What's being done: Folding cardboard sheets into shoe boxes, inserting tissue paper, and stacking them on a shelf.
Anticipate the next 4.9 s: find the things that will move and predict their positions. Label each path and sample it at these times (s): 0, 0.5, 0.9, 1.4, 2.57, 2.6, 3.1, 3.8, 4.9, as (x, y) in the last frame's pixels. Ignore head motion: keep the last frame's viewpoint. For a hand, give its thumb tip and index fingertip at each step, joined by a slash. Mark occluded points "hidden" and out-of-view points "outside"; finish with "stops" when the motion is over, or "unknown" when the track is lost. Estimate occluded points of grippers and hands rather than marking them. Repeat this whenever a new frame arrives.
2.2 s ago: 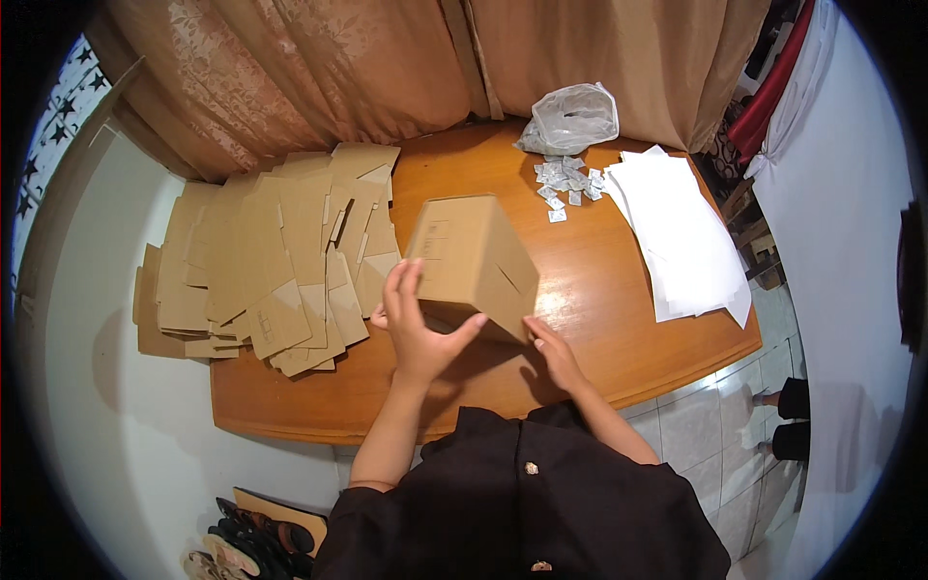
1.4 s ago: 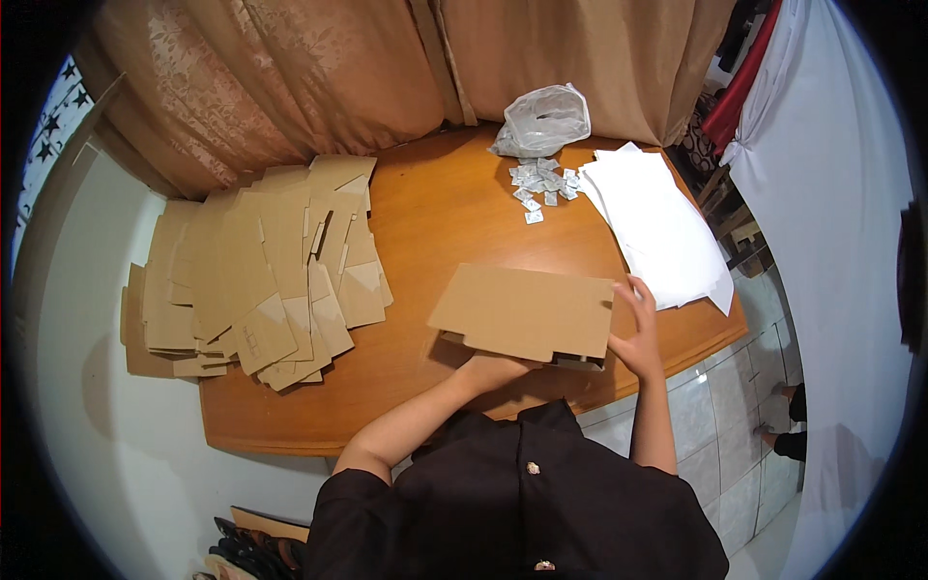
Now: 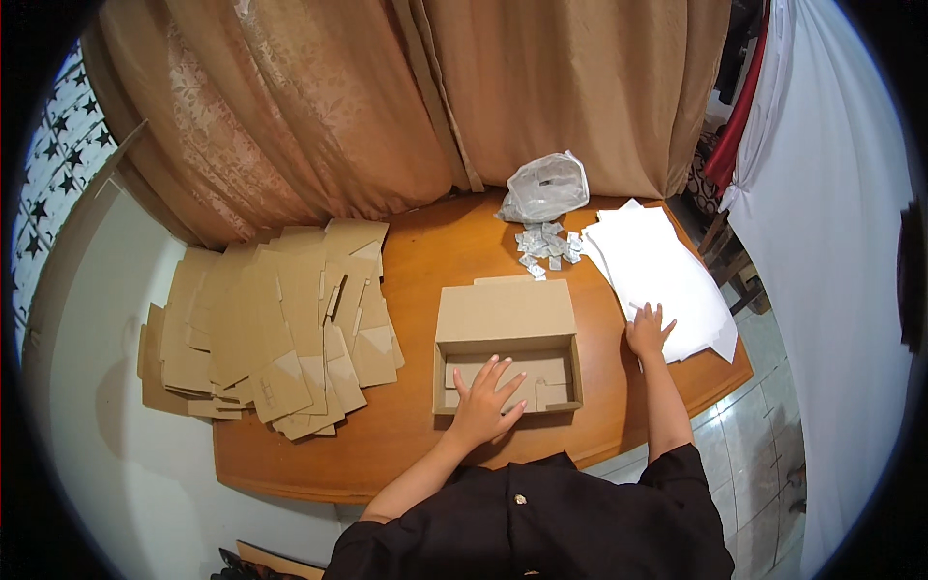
white tissue paper sheet: (661, 283) (614, 288) (536, 360) (487, 384) (395, 385) (405, 389) (506, 363) (505, 361) (495, 377)
left hand: (523, 407)/(523, 379) (512, 379)/(504, 343) (496, 384)/(502, 352) (446, 344)/(444, 339) (312, 282)/(314, 279) (314, 275)/(316, 263) (461, 347)/(450, 353) (513, 383)/(528, 370) (508, 417)/(508, 412)
right hand: (632, 327)/(641, 313) (583, 341)/(579, 328) (546, 411)/(545, 405) (575, 388)/(576, 333) (462, 349)/(467, 354) (468, 349)/(475, 356) (558, 348)/(561, 357) (561, 355)/(567, 356) (533, 391)/(532, 365)

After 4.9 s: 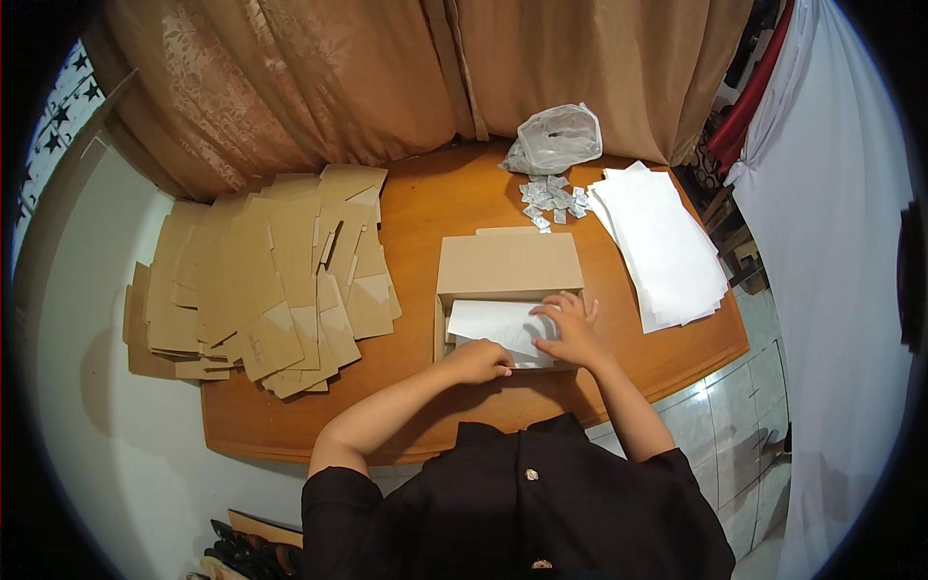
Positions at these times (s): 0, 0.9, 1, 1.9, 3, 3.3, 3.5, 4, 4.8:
brown cardboard shoe box: (509, 304) (509, 304) (509, 304) (509, 304) (509, 304) (509, 304) (509, 304) (509, 304) (512, 334)
white tissue paper sheet: (500, 331) (505, 351) (505, 352) (504, 345) (507, 335) (510, 340) stops
small silica gel packet: (542, 225) (542, 225) (542, 225) (542, 225) (542, 225) (544, 231) (542, 214) (514, 342) (514, 342)
left hand: (510, 374)/(509, 369) (494, 398)/(495, 397) (493, 399)/(495, 397) (490, 357)/(494, 344) (477, 353)/(484, 341) (491, 353)/(498, 345) (485, 362)/(490, 348) (465, 367)/(462, 336) (463, 363)/(456, 348)
right hand: (537, 347)/(537, 320) (531, 398)/(526, 392) (531, 400)/(524, 394) (544, 361)/(537, 338) (545, 241)/(557, 230) (551, 242)/(561, 239) (559, 224)/(561, 225) (544, 282)/(549, 261) (578, 306)/(592, 280)

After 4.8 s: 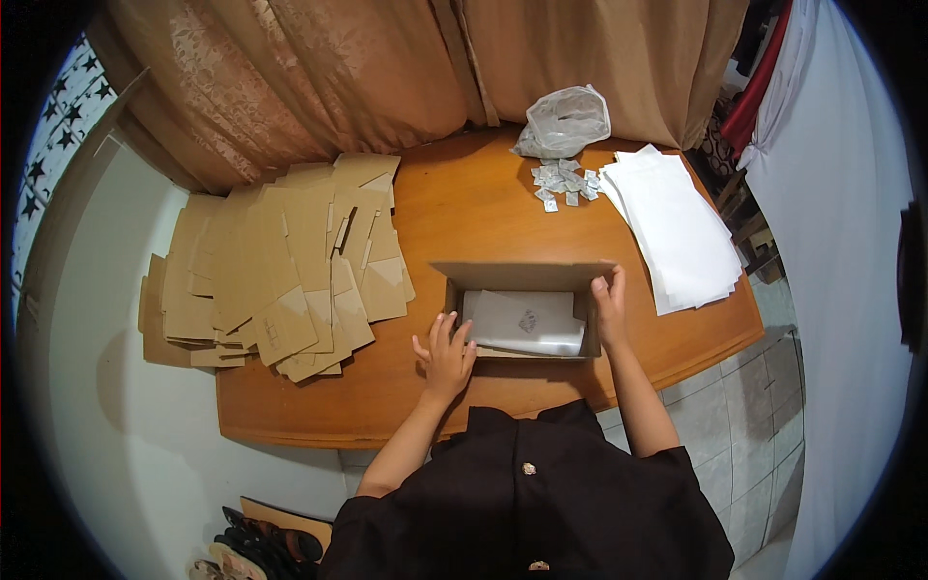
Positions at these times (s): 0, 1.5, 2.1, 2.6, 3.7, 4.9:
brown cardboard shoe box: (522, 312) (511, 303) (508, 292) (505, 291) (502, 341) hidden
left hand: (474, 344)/(468, 330) (480, 345)/(462, 325) (485, 336)/(458, 314) (479, 337)/(468, 324) (480, 363)/(450, 341) unknown
right hand: (588, 284)/(602, 259) (546, 341)/(572, 303) (549, 326)/(570, 298) (547, 328)/(566, 303) (566, 348)/(563, 332) outside

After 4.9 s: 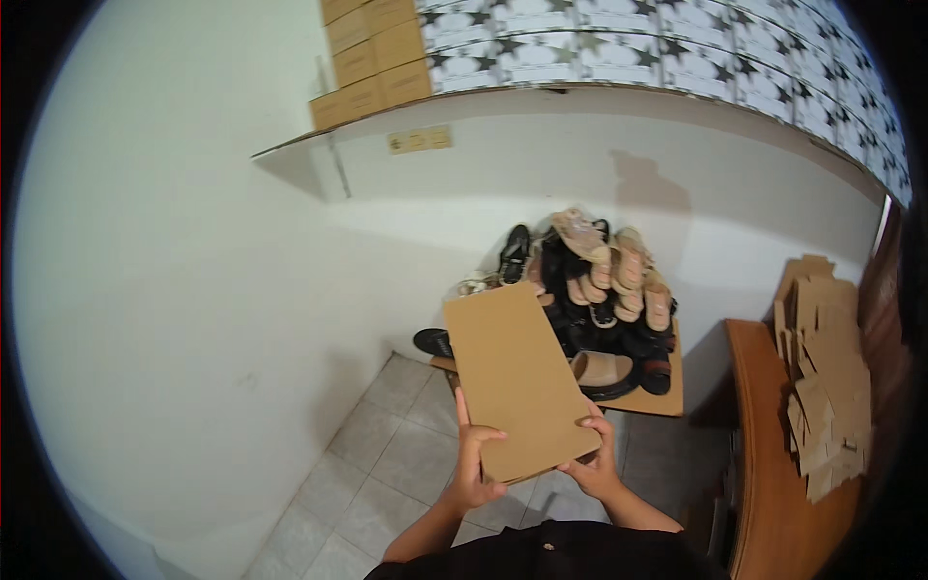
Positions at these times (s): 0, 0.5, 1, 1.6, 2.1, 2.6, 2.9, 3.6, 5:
brown cardboard shoe box: (518, 381) (358, 294) (300, 181) (285, 117) (310, 83) (325, 80) (325, 80) hidden hidden
left hand: (512, 478)/(508, 437) (388, 393)/(330, 352) (306, 249)/(264, 236) (260, 130)/(253, 118) (288, 90)/(287, 77) (304, 113)/(299, 97) (327, 233)/(329, 209) (485, 307)/(491, 302) (788, 416)/(805, 406)
right hand: (552, 467)/(582, 421) (418, 382)/(407, 343) (360, 236)/(327, 212) (312, 137)/(289, 112) (324, 96)/(315, 83) (324, 123)/(328, 104) (373, 180)/(374, 159) (594, 482)/(607, 480) (785, 497)/(795, 495)

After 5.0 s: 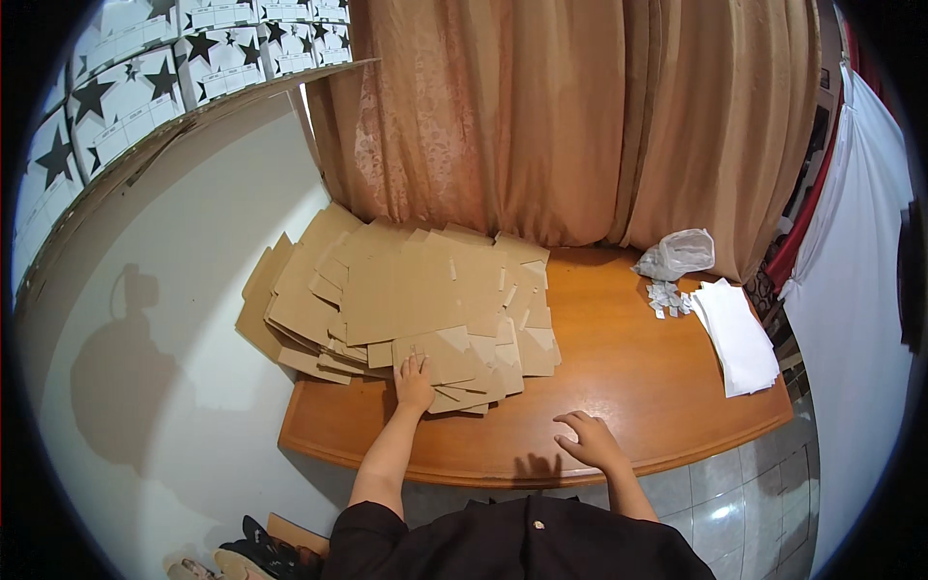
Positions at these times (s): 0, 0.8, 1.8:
foldable cardboard box blank: (418, 300) (466, 282) (599, 383)
left hand: (427, 390)/(423, 360) (378, 333)/(390, 335) (481, 413)/(488, 394)
right hand: (558, 441)/(558, 422) (633, 351)/(637, 332) (698, 367)/(686, 365)

